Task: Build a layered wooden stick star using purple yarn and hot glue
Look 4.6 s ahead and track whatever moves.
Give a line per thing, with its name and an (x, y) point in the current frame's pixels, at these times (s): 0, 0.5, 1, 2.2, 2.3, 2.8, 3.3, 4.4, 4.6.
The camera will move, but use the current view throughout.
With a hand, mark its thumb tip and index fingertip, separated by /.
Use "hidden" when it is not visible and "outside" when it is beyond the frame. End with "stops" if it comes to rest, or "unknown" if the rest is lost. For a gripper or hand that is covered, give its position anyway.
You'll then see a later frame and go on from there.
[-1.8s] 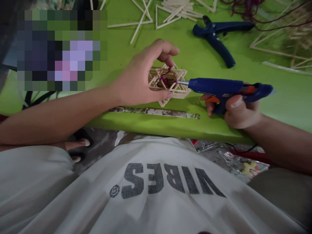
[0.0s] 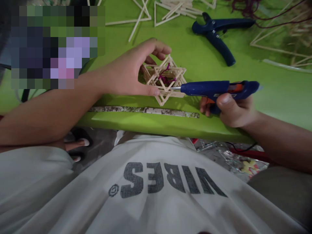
layered wooden stick star with purple yarn: (165, 79) (165, 79) (166, 80) (165, 80) (165, 80) (166, 80) (166, 80) (165, 70) (165, 67)
blue hot glue gun: (215, 91) (216, 91) (216, 91) (216, 91) (216, 91) (216, 91) (221, 89) (244, 72) (248, 70)
left hand: (153, 94)/(169, 53) (154, 94)/(168, 55) (154, 94)/(169, 55) (157, 92)/(169, 55) (156, 92)/(169, 55) (157, 95)/(169, 54) (157, 94)/(171, 50) (154, 91)/(162, 32) (156, 86)/(156, 26)
right hand: (217, 98)/(203, 105) (216, 97)/(205, 108) (214, 99)/(207, 110) (214, 101)/(207, 107) (213, 100)/(207, 107) (215, 99)/(207, 106) (221, 98)/(207, 104) (257, 77)/(217, 94) (261, 75)/(219, 91)

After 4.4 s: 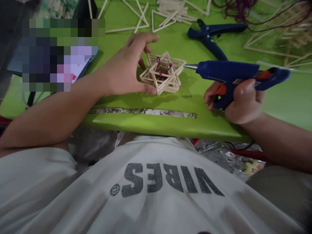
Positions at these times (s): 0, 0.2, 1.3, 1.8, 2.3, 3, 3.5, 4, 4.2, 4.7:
blue hot glue gun: (235, 75) (238, 72) (219, 81) (217, 78) stops
left hand: (152, 94)/(159, 38) (155, 88)/(153, 34) (155, 100)/(159, 37) (154, 101)/(160, 39) (154, 103)/(160, 39) (156, 100)/(161, 40) stops
right hand: (246, 80)/(212, 95) (249, 77)/(214, 93) (220, 88)/(204, 90) (217, 83)/(206, 93) (216, 83)/(208, 95) (215, 82)/(208, 96) (214, 83)/(209, 94) stops

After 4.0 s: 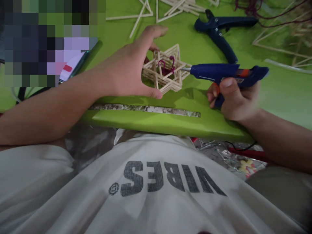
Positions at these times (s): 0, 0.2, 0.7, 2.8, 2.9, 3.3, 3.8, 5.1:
layered wooden stick star with purple yarn: (166, 70) (166, 70) (166, 69) (160, 67) (157, 59) (153, 55) (158, 53) (158, 60)
blue hot glue gun: (224, 73) (224, 74) (225, 74) hidden hidden hidden outside (240, 81)
left hand: (159, 97)/(167, 30) (159, 98)/(166, 30) (158, 97)/(166, 31) (157, 92)/(159, 19) (155, 86)/(153, 13) (158, 74)/outside (144, 21)/(141, 29) (151, 74)/(144, 53)

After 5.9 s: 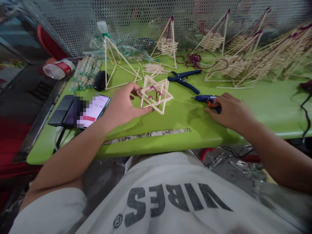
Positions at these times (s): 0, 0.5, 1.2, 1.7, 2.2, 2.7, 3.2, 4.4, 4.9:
blue hot glue gun: (210, 101) (219, 97) (217, 105) stops
left hand: (150, 109)/(142, 94) (150, 110)/(142, 95) (145, 107)/(139, 91) (145, 109)/(140, 93) (148, 110)/(144, 92) (154, 111)/(143, 94) (155, 111)/(144, 95) (156, 111)/(141, 95) (150, 108)/(139, 94)
right hand: (208, 109)/(216, 107) (222, 103)/(226, 102) (187, 80)/(191, 87) unknown

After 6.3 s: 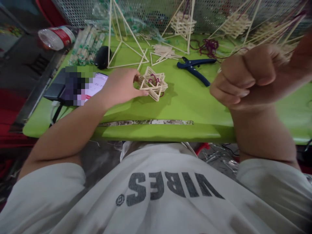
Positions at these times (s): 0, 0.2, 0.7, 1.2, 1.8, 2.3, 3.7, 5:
left hand: (146, 95)/(139, 80) (148, 92)/(138, 70) (191, 124)/(188, 128) unknown
right hand: outside/(263, 83) outside/(263, 83) (299, 1)/(251, 85) (284, 31)/(207, 75) (218, 95)/(177, 86) (174, 130)/(172, 114) (252, 88)/(181, 70) (172, 131)/(159, 94)

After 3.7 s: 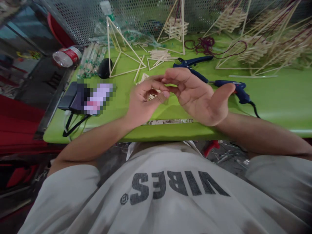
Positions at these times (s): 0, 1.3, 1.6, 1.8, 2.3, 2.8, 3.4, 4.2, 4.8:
left hand: (170, 95)/(166, 92) (130, 51)/(138, 75) (116, 46)/(126, 62) (168, 94)/(165, 90) (175, 111)/(174, 112) (175, 101)/(172, 106) (166, 78)/(154, 88) (143, 51)/(142, 83) (172, 96)/(170, 99)
right hand: (231, 83)/(167, 73) (170, 130)/(154, 96) (168, 135)/(155, 108) (166, 139)/(155, 115) (162, 143)/(159, 125) (161, 150)/(157, 129) (160, 161)/(157, 138) (185, 112)/(196, 113) (173, 102)/(176, 102)

